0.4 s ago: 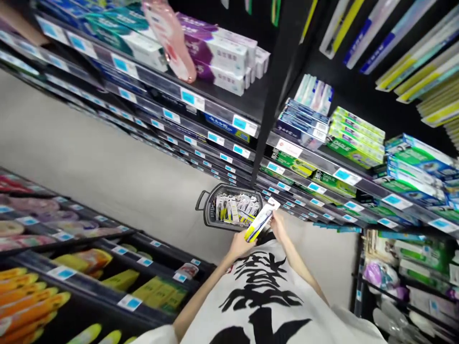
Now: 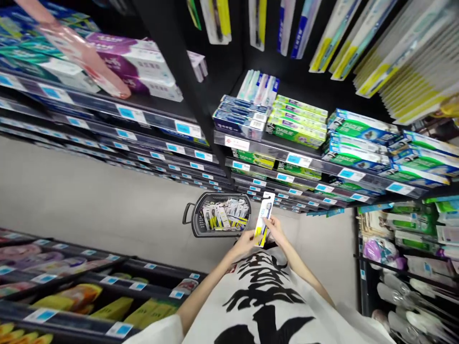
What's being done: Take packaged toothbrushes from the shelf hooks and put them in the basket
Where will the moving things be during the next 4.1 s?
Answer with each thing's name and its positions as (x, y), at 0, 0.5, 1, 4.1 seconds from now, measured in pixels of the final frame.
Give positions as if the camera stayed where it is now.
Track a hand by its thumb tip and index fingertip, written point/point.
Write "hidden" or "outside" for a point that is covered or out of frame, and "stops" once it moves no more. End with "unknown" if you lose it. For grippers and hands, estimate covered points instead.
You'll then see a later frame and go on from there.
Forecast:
blue toothbrush in white and yellow pack: (264, 219) (304, 226) (296, 225) (292, 220)
left hand: (263, 237)/(259, 240) (300, 240)/(297, 236) (296, 233)/(291, 232) unknown
right hand: (263, 218)/(260, 216) (306, 226)/(299, 225) (295, 230)/(295, 226) (290, 223)/(289, 218)

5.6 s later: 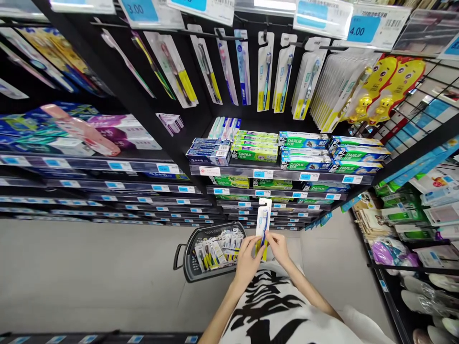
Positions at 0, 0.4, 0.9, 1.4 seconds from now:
left hand: (262, 245)/(262, 238) (255, 240)/(255, 238) stops
right hand: (266, 232)/(265, 244) (260, 238)/(254, 244) (257, 242)/(265, 233) (259, 238)/(265, 229)

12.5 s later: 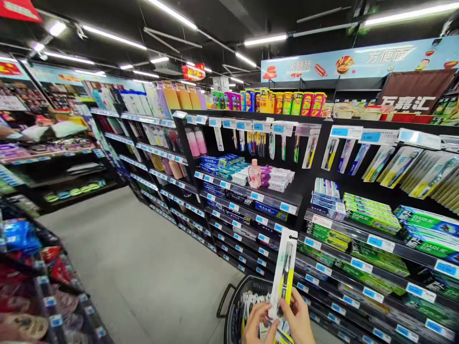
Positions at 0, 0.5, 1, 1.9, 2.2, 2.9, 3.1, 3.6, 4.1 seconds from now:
black toothbrush in white and yellow pack: (284, 274) (291, 274) (291, 280) (289, 275) (288, 276) (290, 279) (305, 294) (293, 291) (294, 290)
right hand: (280, 298)/(278, 290) (286, 301)/(286, 293) (284, 300)/(284, 295) (291, 300)/(299, 292) (290, 302)/(297, 296) (297, 300)/(295, 293) (300, 298)/(292, 293) (296, 302)/(299, 307) (295, 302)/(300, 307)

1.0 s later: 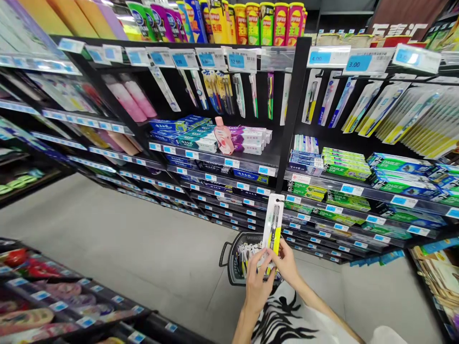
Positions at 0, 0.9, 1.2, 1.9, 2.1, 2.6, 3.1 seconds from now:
black toothbrush in white and yellow pack: (273, 234) (271, 229) (271, 231) (273, 233) (286, 241) (275, 241) (277, 240)
left hand: (269, 265)/(272, 255) (263, 260)/(262, 255) (265, 262)/(262, 255) (265, 264)/(260, 251) (267, 266)/(267, 253) (275, 269)/(277, 264) (272, 268)/(274, 270)
right hand: (267, 250)/(268, 246) (273, 249)/(280, 241) (273, 250)/(279, 244) (279, 248)/(278, 243) (282, 246)/(275, 243) (278, 249)/(281, 252) (277, 249)/(282, 251)

